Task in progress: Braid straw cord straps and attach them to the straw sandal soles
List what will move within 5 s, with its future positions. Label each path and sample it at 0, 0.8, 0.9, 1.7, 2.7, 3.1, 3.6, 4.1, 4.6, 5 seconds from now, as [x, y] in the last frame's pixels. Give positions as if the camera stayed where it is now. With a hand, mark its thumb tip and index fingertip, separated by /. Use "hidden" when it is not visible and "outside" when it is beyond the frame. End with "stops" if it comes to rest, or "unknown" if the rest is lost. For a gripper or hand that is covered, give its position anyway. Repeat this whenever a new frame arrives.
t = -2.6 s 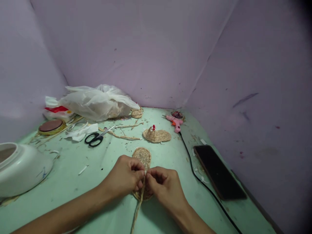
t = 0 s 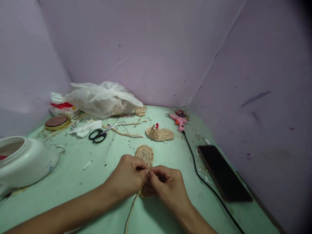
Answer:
twisted straw cord: [134, 202] [135, 201] [136, 200] [137, 198] [136, 198] [137, 198] [135, 200] [136, 198] [135, 200] [127, 205]
left hand: [147, 173]/[149, 180] [145, 173]/[152, 178] [146, 172]/[152, 179] [145, 171]/[153, 178] [148, 169]/[153, 176] [148, 169]/[152, 172] [147, 170]/[152, 174] [149, 169]/[147, 167] [149, 169]/[148, 168] [146, 169]/[149, 172]
right hand: [150, 173]/[142, 178] [152, 173]/[144, 178] [152, 172]/[144, 177] [151, 172]/[144, 177] [152, 171]/[146, 174] [150, 170]/[146, 172] stops

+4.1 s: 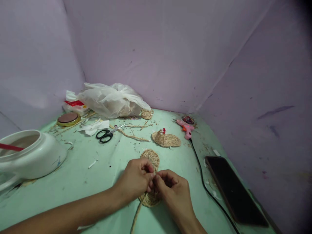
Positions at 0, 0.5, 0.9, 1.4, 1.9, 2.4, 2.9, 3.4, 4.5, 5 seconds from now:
twisted straw cord: [140, 205] [139, 207] [130, 211] [129, 214] [128, 216] [128, 215] [129, 211] [129, 211] [127, 216] [126, 216]
left hand: [154, 176]/[153, 174] [155, 175]/[153, 175] [151, 175]/[154, 178] [150, 177]/[155, 182] [149, 177]/[157, 182] [150, 177]/[157, 180] [152, 178]/[155, 179] [153, 178]/[154, 180] [150, 178]/[158, 181] [150, 178]/[155, 181]

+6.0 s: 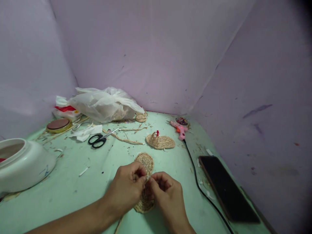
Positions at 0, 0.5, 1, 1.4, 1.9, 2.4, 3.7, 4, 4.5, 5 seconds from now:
twisted straw cord: [122, 218] [118, 219] [114, 220] [116, 220] [117, 220] [125, 212] [128, 203] [121, 213] [119, 216] [119, 216]

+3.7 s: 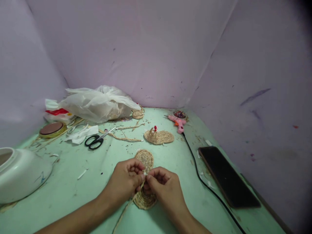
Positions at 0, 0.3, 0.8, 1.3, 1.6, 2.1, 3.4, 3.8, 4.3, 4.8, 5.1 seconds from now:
twisted straw cord: [129, 202] [123, 212] [121, 216] [121, 216] [119, 221] [119, 220] [113, 226] [109, 233] outside [120, 209] [121, 209]
left hand: [147, 177]/[144, 173] [146, 176]/[148, 180] [145, 177]/[147, 181] [144, 178]/[146, 184] [146, 179]/[148, 180] [144, 177]/[143, 176] [146, 179]/[148, 183] [144, 178]/[146, 187] [145, 176]/[146, 183] [151, 175]/[146, 182] [151, 181]/[145, 194]
right hand: [147, 176]/[148, 179] [147, 177]/[146, 180] [148, 180]/[143, 181] [148, 180]/[145, 182] [148, 180]/[147, 182] [147, 179]/[146, 182] [150, 181]/[149, 182] [149, 181]/[149, 185] [148, 181]/[150, 183] [152, 178]/[152, 181] [155, 181]/[150, 181]

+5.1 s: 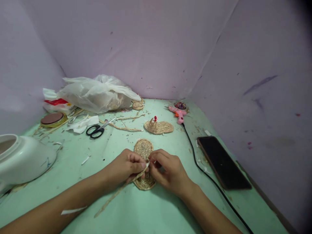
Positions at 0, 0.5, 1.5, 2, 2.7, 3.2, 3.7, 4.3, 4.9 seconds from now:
twisted straw cord: [122, 189] [121, 190] [121, 190] [120, 191] [122, 183] [130, 182] [157, 183] [147, 162] [163, 186]
small white tape backing strip: [147, 164] [149, 163] [149, 164] [151, 164] [160, 149] stops
left hand: [150, 165]/[145, 176] [147, 169]/[143, 175] [149, 168]/[146, 174] [151, 171]/[143, 180] [148, 157]/[142, 168] [148, 153]/[147, 161] [139, 153]/[145, 157] [133, 140]/[130, 143] [141, 205]/[123, 206]
right hand: [153, 166]/[149, 166] [156, 164]/[151, 164] [152, 156]/[155, 162] [153, 156]/[156, 163] [166, 144]/[168, 141] [139, 163]/[145, 150] [145, 162]/[146, 168] [152, 156]/[143, 155] [165, 149]/[155, 153]

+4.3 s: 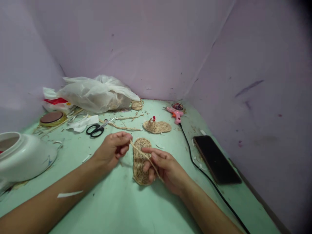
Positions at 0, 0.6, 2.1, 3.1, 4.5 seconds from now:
twisted straw cord: [148, 158] [162, 179] [164, 148] stops
twisted straw cord: [122, 128] [122, 128] [146, 164] [143, 172] [141, 189]
left hand: [134, 138]/[131, 141] [142, 198]/[125, 199] [148, 166]/[146, 171] [144, 162]/[143, 164] [141, 162]/[140, 165]
right hand: [152, 153]/[143, 153] [164, 146]/[155, 150] [153, 151]/[147, 150] [142, 166]/[142, 168] [142, 163]/[144, 165]

